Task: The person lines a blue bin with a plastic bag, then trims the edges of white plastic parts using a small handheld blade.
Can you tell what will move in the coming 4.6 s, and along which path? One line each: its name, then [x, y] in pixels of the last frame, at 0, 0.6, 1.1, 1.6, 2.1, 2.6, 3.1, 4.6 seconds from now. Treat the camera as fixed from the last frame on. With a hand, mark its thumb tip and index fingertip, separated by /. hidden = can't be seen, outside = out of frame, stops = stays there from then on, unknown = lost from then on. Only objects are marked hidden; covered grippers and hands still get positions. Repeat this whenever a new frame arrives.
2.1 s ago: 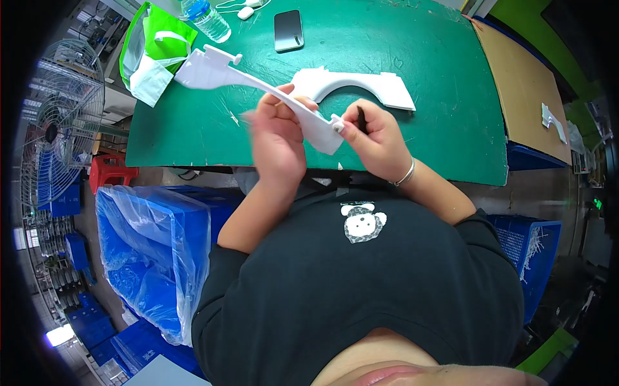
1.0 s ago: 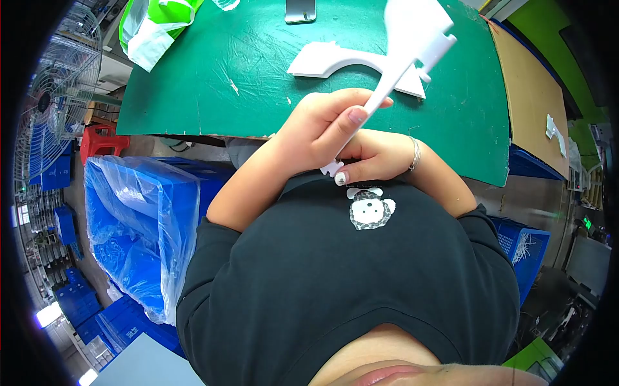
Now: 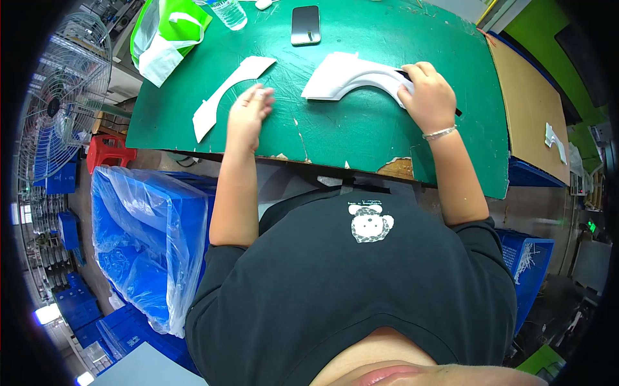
white arched plastic part: [360, 68] [347, 134] [353, 150] [355, 150] [357, 159] [356, 160] [355, 171] [350, 173]
small black trimming blade: [406, 76] [398, 114] [374, 138] [371, 136] [378, 142] [373, 143] [380, 151] [370, 155]
left hand: [260, 91]/[261, 86] [323, 129]/[338, 115] [347, 155]/[359, 141] [343, 152]/[357, 143] [342, 160]/[359, 148] [344, 163]/[357, 151] [343, 175]/[360, 165] [340, 180]/[358, 167]
right hand: [405, 85]/[406, 72] [396, 121]/[387, 105] [380, 144]/[366, 122] [380, 142]/[370, 120] [385, 148]/[370, 131] [381, 147]/[369, 129] [389, 158]/[370, 142] [380, 160]/[363, 152]

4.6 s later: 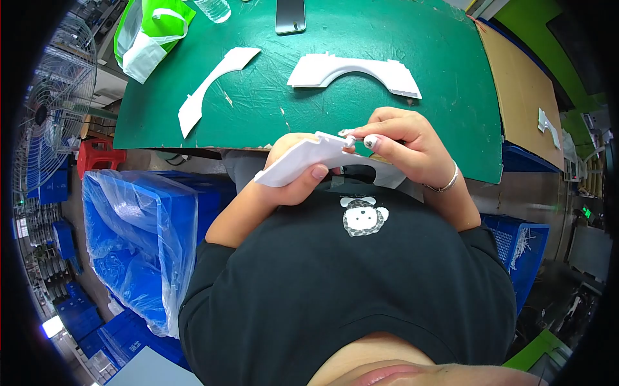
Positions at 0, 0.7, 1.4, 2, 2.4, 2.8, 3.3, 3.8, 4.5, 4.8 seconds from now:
white arched plastic part: [339, 157] [323, 91] [308, 102] [273, 125] [264, 130] [260, 132] stops
small black trimming blade: [360, 139] [416, 93] [410, 56] hidden hidden hidden hidden hidden hidden hidden
left hand: [329, 167]/[348, 152] [257, 102]/[299, 80] [298, 91]/[327, 69] [282, 110]/[305, 92] [271, 110]/[297, 94] [269, 115]/[292, 97] [266, 116]/[289, 99] stops
right hand: [371, 144]/[352, 137] [398, 110]/[397, 104] [405, 64]/[393, 68] unknown

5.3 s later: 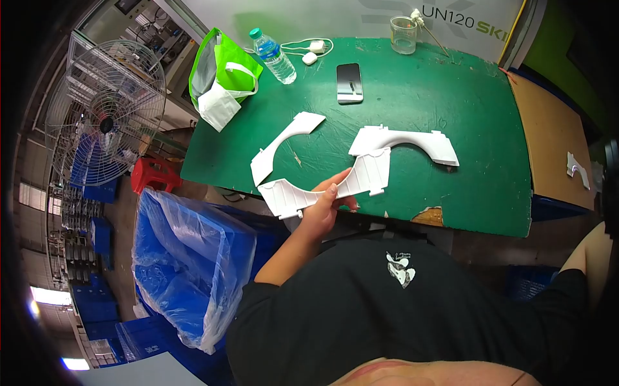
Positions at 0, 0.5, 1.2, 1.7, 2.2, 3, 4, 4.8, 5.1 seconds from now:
white arched plastic part: [327, 194] [336, 173] [368, 180] [371, 180] [367, 183] [374, 196] [374, 189] [378, 158] [380, 158]
small black trimming blade: hidden hidden [448, 137] [446, 141] [443, 147] [424, 150] [419, 152] [414, 140] [415, 141]
left hand: [333, 183]/[350, 170] [340, 162]/[363, 147] [358, 174]/[389, 150] [363, 175]/[393, 151] [359, 179]/[389, 159] [397, 185]/[405, 158] [393, 180]/[396, 159] [374, 145]/[388, 160] [375, 147]/[389, 162]

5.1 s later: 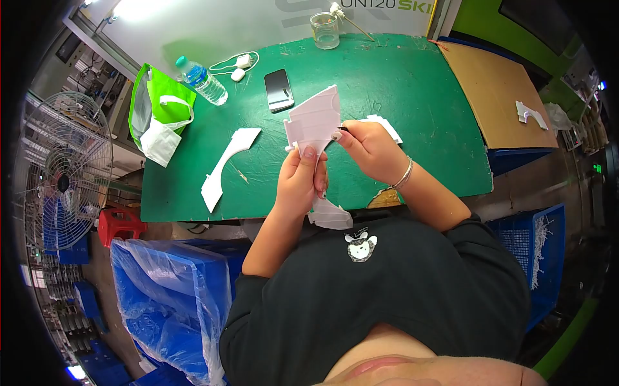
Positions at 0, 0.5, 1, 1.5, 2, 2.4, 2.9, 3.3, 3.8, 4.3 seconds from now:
white arched plastic part: [313, 154] [318, 153] [328, 166] [331, 167] [333, 170] [270, 188] [272, 149] [305, 130] [307, 131] [334, 137]
small black trimming blade: [343, 129] [375, 118] [373, 131] [375, 135] [375, 141] [386, 138] [355, 150] [338, 175] [338, 188] hidden
left hand: [305, 146]/[323, 156] [312, 158]/[316, 148] [314, 176]/[320, 155] [317, 180]/[323, 154] [317, 181]/[324, 155] [249, 170]/[268, 186] [252, 145]/[285, 131] [302, 148]/[315, 139] [305, 150]/[317, 141] [326, 162]/[341, 155]
right hand: [335, 135]/[342, 142] [361, 125]/[377, 132] [363, 140]/[382, 142] [366, 144]/[386, 144] [367, 150]/[388, 149] [369, 153]/[390, 147] [337, 163]/[342, 162] [326, 203]/[343, 185] [326, 211]/[341, 195] [330, 225]/[340, 220]

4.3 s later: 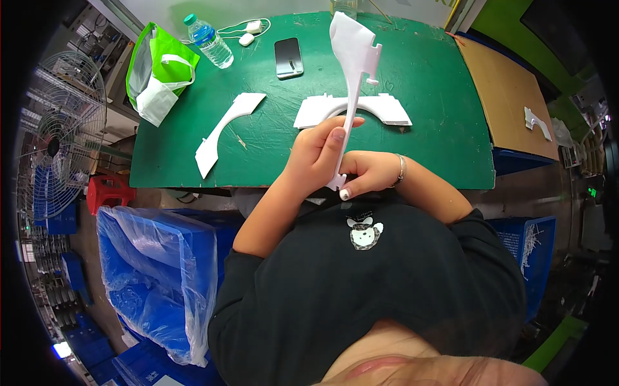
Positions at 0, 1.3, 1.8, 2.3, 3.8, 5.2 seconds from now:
white arched plastic part: [352, 104] [226, 116] [221, 128] stops
left hand: [342, 129]/[356, 124] [227, 129]/[220, 112] [214, 329]/[221, 314] unknown
right hand: [337, 198]/[347, 194] [365, 123]/[370, 125] [367, 129]/[381, 132] [367, 129]/[381, 132] [367, 127]/[379, 130] [433, 115]/[437, 121]

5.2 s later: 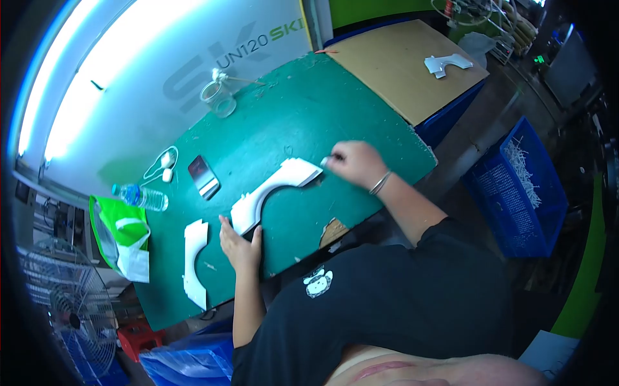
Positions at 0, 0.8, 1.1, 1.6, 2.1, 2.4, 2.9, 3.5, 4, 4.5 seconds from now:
small black trimming blade: hidden hidden hidden hidden hidden hidden [322, 146] [317, 167] [317, 179] [329, 161]
white arched plastic parts: [449, 61] [449, 61] [435, 51] [272, 148] [252, 201] [263, 198] [262, 184] [266, 198] [260, 201] [274, 184]
left hand: [258, 228]/[219, 216] [256, 225]/[226, 214] [256, 225]/[226, 214] [247, 228]/[222, 217] [245, 228]/[229, 218] [253, 231]/[230, 220] [230, 232]/[226, 217] [248, 229]/[236, 219] [249, 227]/[222, 210] [257, 214]/[231, 201]
right hand: [326, 161]/[336, 159] [437, 70]/[442, 67] [434, 59]/[440, 53] [286, 157]/[282, 145] [261, 201]/[263, 178] [293, 172]/[298, 145] [298, 167]/[308, 153] [304, 185]/[314, 159] [301, 195]/[304, 167] [312, 173]/[320, 156]

